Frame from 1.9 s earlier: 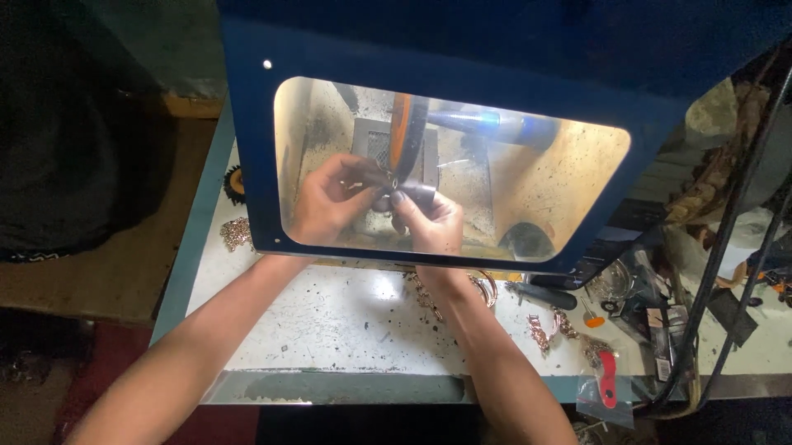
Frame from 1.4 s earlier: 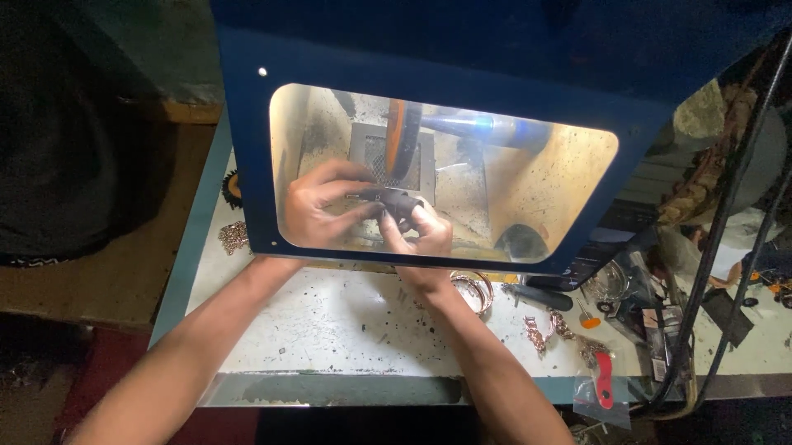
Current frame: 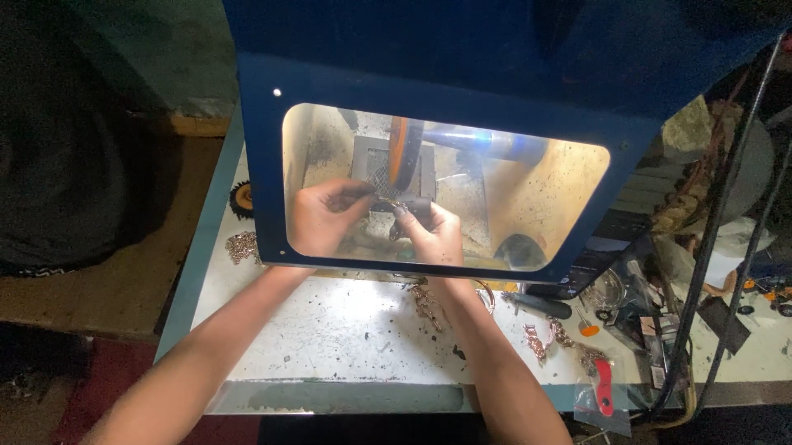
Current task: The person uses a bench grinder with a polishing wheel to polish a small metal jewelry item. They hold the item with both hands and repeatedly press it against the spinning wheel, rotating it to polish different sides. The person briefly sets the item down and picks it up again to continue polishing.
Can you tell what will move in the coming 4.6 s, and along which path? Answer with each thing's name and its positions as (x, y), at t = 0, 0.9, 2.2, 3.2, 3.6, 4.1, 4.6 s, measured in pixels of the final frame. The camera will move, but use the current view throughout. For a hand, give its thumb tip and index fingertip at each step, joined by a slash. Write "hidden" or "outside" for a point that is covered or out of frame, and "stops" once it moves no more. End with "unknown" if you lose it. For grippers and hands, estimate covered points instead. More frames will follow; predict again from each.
left hand: (372, 199)/(372, 186) (376, 179)/(374, 167) (367, 175)/(364, 165) (367, 183)/(386, 172) (374, 184)/(383, 179) stops

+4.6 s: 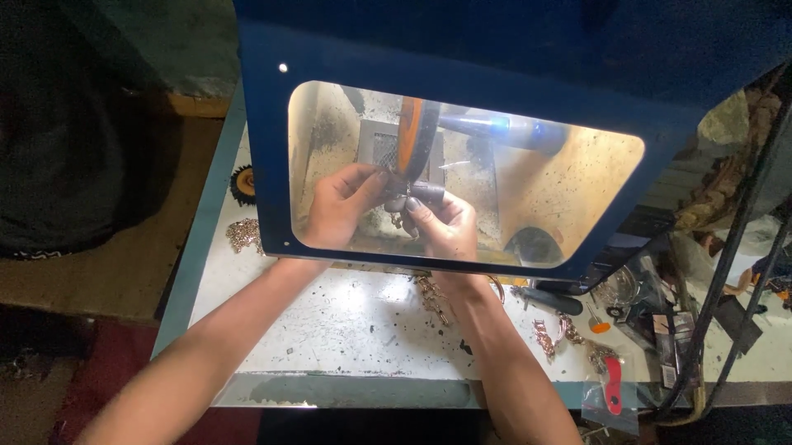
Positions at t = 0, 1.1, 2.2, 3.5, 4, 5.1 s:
small gold link bracelet: (406, 194) (405, 191) (405, 193) (398, 193) (386, 195) (400, 200)
left hand: (387, 175)/(395, 168) (392, 172)/(399, 171) (389, 176)/(396, 174) (400, 198)/(386, 186) (383, 195)/(383, 185) (378, 176)/(391, 170)
right hand: (406, 195)/(401, 190) (400, 200)/(398, 187) (401, 197)/(401, 191) (384, 209)/(388, 198) (399, 205)/(419, 198) (392, 208)/(397, 197)

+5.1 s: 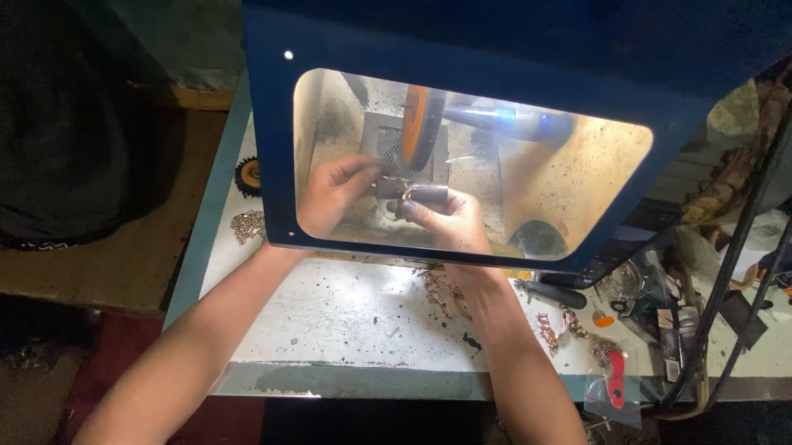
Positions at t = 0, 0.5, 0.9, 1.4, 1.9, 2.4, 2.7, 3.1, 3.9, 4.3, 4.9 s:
small gold link bracelet: (405, 190) (407, 185) (407, 185) (407, 184) (410, 189) (373, 304) (396, 310) stops
gold link chain: (436, 290) (436, 290) (436, 290) (436, 290) (436, 290) (436, 290) (436, 290) (436, 290) (436, 290) (431, 299) (414, 338)
left hand: (382, 168)/(395, 161) (398, 170)/(404, 158) (398, 170)/(401, 157) (397, 170)/(401, 158) (398, 171)/(403, 165) (354, 152)/(384, 181) (353, 156)/(387, 179) (357, 155)/(387, 180) (369, 166)/(391, 190) stops
right hand: (397, 199)/(401, 188) (405, 180)/(408, 177) (406, 186)/(408, 178) (406, 184)/(408, 180) (406, 187)/(407, 181) (399, 308)/(407, 294) (444, 343)/(448, 320) (402, 319)/(424, 289) (446, 352)/(464, 358) (423, 329)/(448, 300) (436, 319)/(449, 310)

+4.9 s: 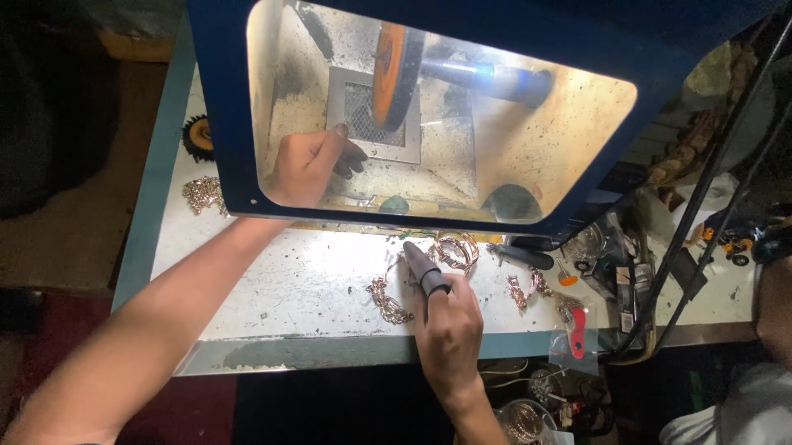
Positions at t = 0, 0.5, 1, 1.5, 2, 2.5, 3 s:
bunch of gold bangles: (454, 252) (441, 261) (432, 274) (429, 275) (390, 287) (396, 292) (396, 292)
left hand: (342, 128)/(366, 156) (348, 131)/(366, 158) (347, 134)/(359, 166) (347, 133)/(367, 162) (349, 135)/(367, 161) (355, 142)/(368, 166) (347, 249)/(351, 231)
right hand: (413, 287)/(426, 279) (395, 304)/(401, 273) (441, 294)/(459, 273) (415, 312)/(438, 281) (389, 322)/(402, 301) (417, 332)/(443, 310) (434, 354)/(451, 339)

